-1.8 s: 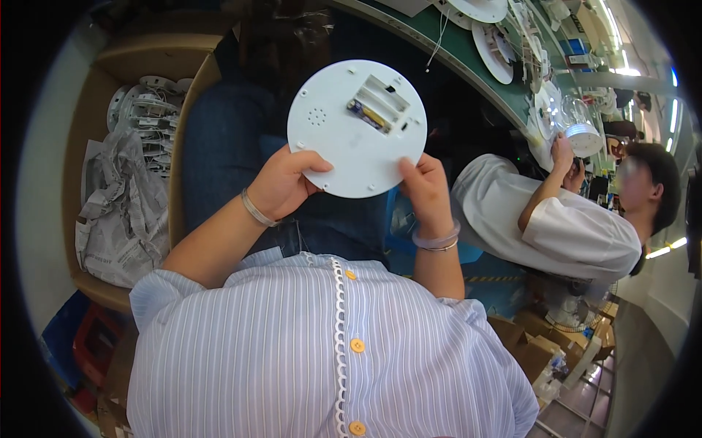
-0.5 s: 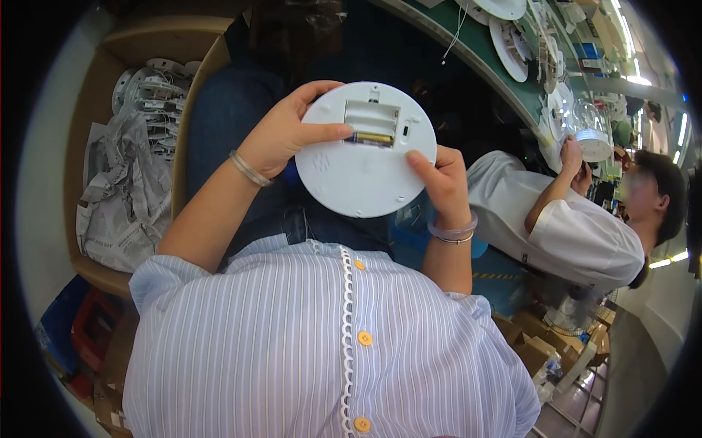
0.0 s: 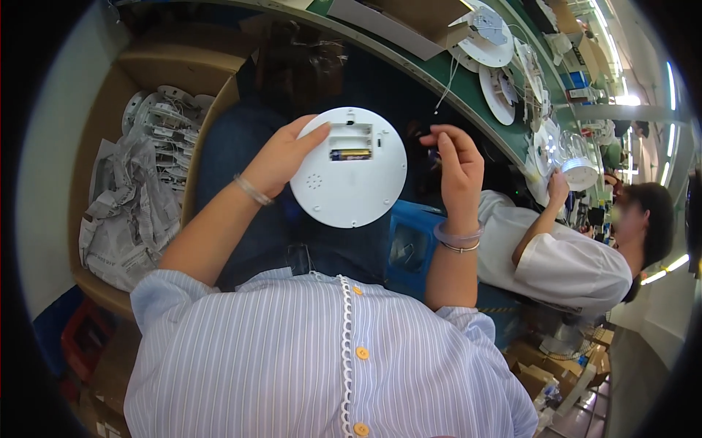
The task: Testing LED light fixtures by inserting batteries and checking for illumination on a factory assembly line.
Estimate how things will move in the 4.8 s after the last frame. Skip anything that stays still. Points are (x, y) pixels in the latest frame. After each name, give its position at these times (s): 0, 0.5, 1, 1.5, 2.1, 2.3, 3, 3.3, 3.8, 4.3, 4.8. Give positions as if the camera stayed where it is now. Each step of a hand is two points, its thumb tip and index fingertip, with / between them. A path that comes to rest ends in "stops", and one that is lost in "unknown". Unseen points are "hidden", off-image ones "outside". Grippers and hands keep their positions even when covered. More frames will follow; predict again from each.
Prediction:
white round LED fixture base: (348, 168) (349, 163) (352, 173) (353, 174) (344, 159) (336, 152) (321, 155) (318, 156) (325, 149) (337, 155) (330, 156)
gold and blue AA battery: (351, 154) (356, 154) (357, 164) (356, 165) (344, 151) (336, 141) (319, 143) (316, 144) (322, 136) (338, 143) (328, 147)
gold and blue AA battery: (434, 151) (390, 135) (367, 142) (361, 152) (343, 138) (335, 129) (317, 132) (314, 134) (319, 126) (335, 132) (328, 134)
gold and blue AA battery: hidden hidden hidden hidden hidden hidden hidden hidden (430, 11) (353, 109) (326, 122)
left hand: (329, 127)/(336, 123) (336, 133)/(343, 120) (333, 138)/(343, 129) (332, 138)/(342, 129) (327, 132)/(334, 122) (314, 123)/(320, 113) (292, 126)/(300, 118) (288, 129)/(295, 119) (291, 118)/(301, 108) (309, 121)/(316, 112) (308, 119)/(318, 115)
right hand: (437, 137)/(428, 131) (392, 147)/(394, 118) (380, 155)/(379, 142) (379, 155)/(398, 126) (363, 134)/(379, 120) (397, 51)/(401, 41) (385, 20)/(393, 10) (395, 27)/(410, 23) (417, 18)/(427, 21) (357, 120)/(358, 102) (337, 132)/(330, 112)

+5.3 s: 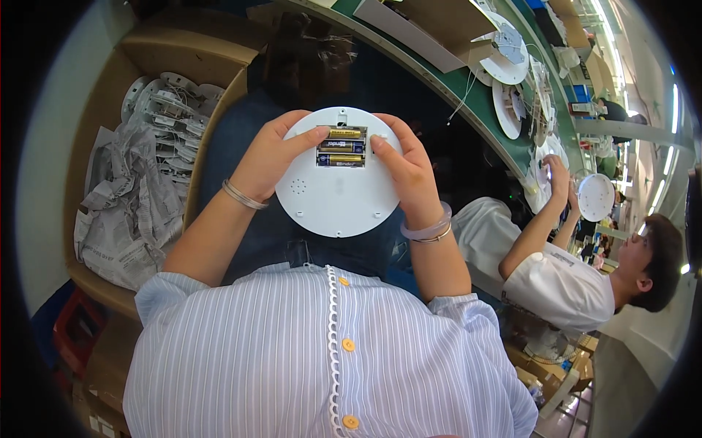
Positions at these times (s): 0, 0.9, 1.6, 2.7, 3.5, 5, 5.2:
white round LED fixture base: (339, 172) (239, 168) (116, 221) (85, 272) (286, 161) (547, 89) (542, 89)
left hand: (325, 129)/(330, 123) (225, 106)/(289, 92) (130, 128)/(181, 82) (90, 217)/(118, 182) (237, 106)/(276, 85) (307, 134)/(321, 111) (310, 138)/(324, 115)
right hand: (379, 138)/(369, 121) (347, 212)/(333, 208) (371, 240)/(340, 211) (353, 272)/(312, 228) (399, 187)/(382, 149) (551, 122)/(550, 122) (542, 128)/(542, 128)

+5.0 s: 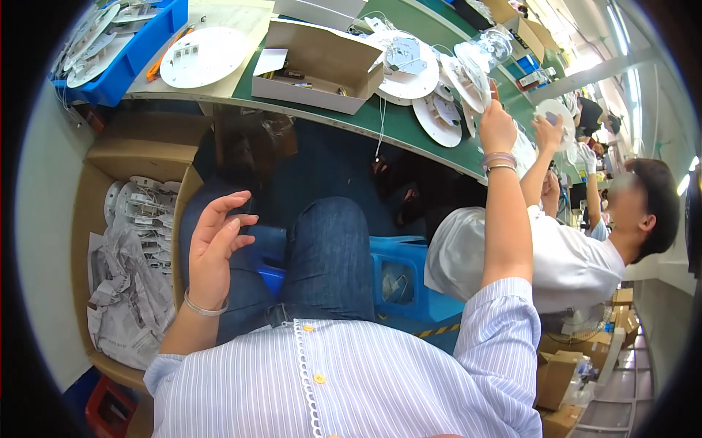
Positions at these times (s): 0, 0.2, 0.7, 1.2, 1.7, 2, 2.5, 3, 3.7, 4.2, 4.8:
white round LED fixture base: (204, 57) (204, 57) (204, 57) (204, 57) (204, 57) (198, 61) (204, 184) (268, 231) (288, 252) (289, 255) (282, 262)
gold and blue AA battery: hidden hidden hidden hidden hidden (305, 76) (329, 53) (282, 174) (273, 219) (287, 224) (286, 226)
gold and blue AA battery: hidden hidden hidden hidden hidden hidden (341, 54) (294, 183) (336, 196) (341, 216) (363, 201)
left hand: (233, 222)/(240, 198) (236, 225)/(243, 202) (240, 226)/(248, 206) (191, 209)/(193, 197) (165, 124)/(177, 122) (182, 72)/(188, 83) (152, 186)/(175, 173) (231, 203)/(255, 200) (249, 211)/(272, 216) (270, 227)/(271, 228) (274, 232)/(269, 236)
right hand: (490, 110)/(490, 110) (486, 119)/(486, 119) (487, 122)/(493, 111) (323, 75)/(318, 61) (314, 92)/(317, 75) (311, 83)/(318, 74) (330, 68)/(329, 70) (288, 193)/(278, 176) (320, 207)/(320, 208) (316, 232)/(324, 225) (358, 206)/(350, 200)

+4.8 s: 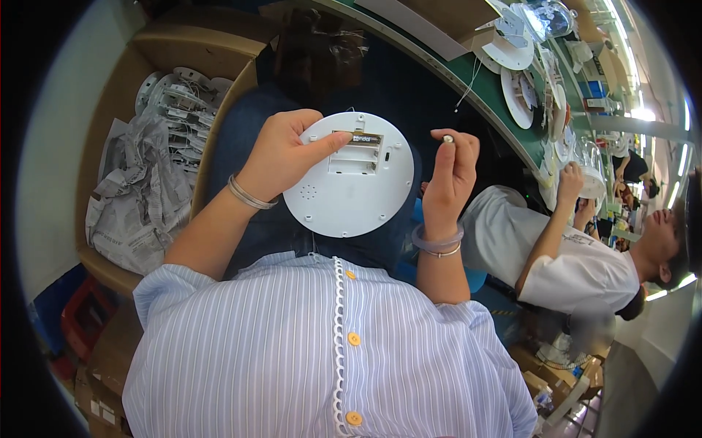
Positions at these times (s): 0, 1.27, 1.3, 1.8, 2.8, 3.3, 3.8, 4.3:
white round LED fixture base: (348, 174) (349, 164) (348, 162) (334, 134) (326, 139) (340, 159) (345, 154) (334, 158)
gold and blue AA battery: (361, 139) (359, 134) (360, 130) (338, 102) (325, 103) (345, 121) (348, 118) (339, 115)
gold and blue AA battery: (448, 141) (355, 147) (354, 145) (334, 115) (324, 118) (343, 134) (346, 131) (336, 131)
gold and blue AA battery: hidden hidden hidden hidden (423, 57) (359, 152) (344, 149) (330, 147)
left hand: (348, 140)/(336, 145) (342, 127)/(332, 139) (342, 126)/(333, 138) (318, 96)/(317, 112) (302, 97)/(307, 111) (325, 111)/(328, 123) (328, 113)/(324, 127) (322, 117)/(323, 118)
right hand: (443, 143)/(434, 136) (372, 148)/(388, 138) (372, 146)/(388, 136) (421, 28)/(423, 17) (420, 75)/(432, 43) (371, 165)/(367, 148) (323, 173)/(320, 162) (355, 168)/(360, 135)

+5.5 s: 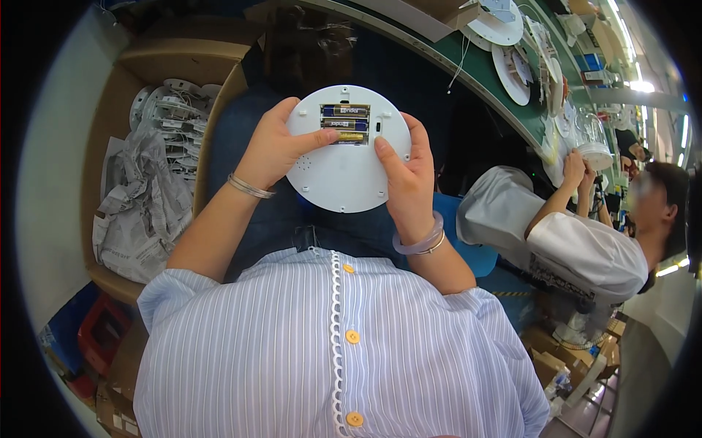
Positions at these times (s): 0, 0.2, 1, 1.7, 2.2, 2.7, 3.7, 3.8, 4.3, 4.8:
white round LED fixture base: (348, 149) (348, 145) (353, 157) (156, 172) (102, 265) (156, 303) (399, 83) (443, 42) (533, 29) (532, 24)
gold and blue AA battery: (344, 111) (343, 107) (357, 105) hidden hidden hidden hidden hidden hidden hidden
left hand: (335, 134)/(324, 115) (337, 135)/(324, 112) (292, 96)/(310, 104) (133, 143)/(160, 105) (69, 185)/(98, 123) (85, 310)/(67, 272) (351, 190)/(366, 184) (337, 191)/(352, 188) (324, 172)/(343, 164) (319, 166)/(336, 158)
right hand: (379, 142)/(389, 118) (381, 139)/(392, 113) (401, 154)/(366, 131) (400, 175)/(384, 205) (331, 243)/(315, 230) (303, 252)/(288, 236) (467, 126)/(437, 81) (515, 102)/(491, 61) (541, 54)/(540, 49) (534, 43)/(530, 41)

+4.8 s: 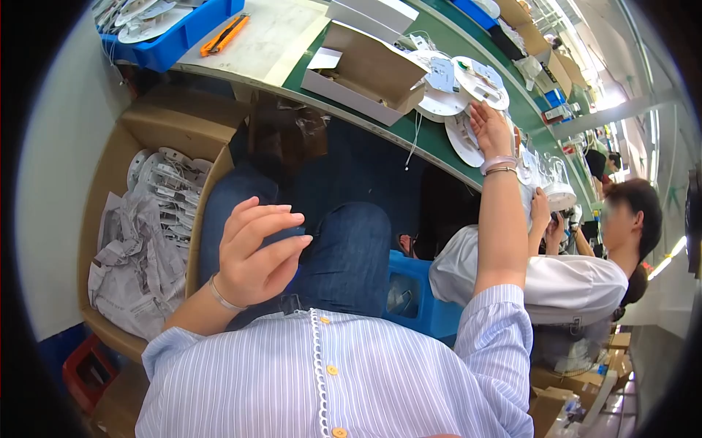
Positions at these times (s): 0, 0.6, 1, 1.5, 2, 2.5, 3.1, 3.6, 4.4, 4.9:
white round LED fixture base: hidden hidden hidden hidden (195, 185) (216, 173) (319, 218) (305, 209) stops
gold and blue AA battery: hidden hidden hidden (409, 117) (406, 183) (357, 199) (394, 210) (342, 227) (318, 224) (307, 220)
left hand: (291, 247)/(303, 241) (211, 210)/(213, 201) (165, 229)/(160, 218) (199, 208)/(200, 198) (181, 182)/(181, 181) (179, 191)/(183, 186) (289, 228)/(295, 207) (272, 207)/(291, 207) (273, 215)/(294, 215) (276, 213)/(294, 208)
right hand: (484, 101)/(481, 101) (392, 86)/(395, 86) (400, 92)/(398, 91) (405, 125)/(407, 106) (410, 181)/(415, 165) (365, 193)/(349, 186) (378, 210)/(371, 206) (339, 233)/(342, 217) (335, 222)/(350, 193) (318, 222)/(342, 192)

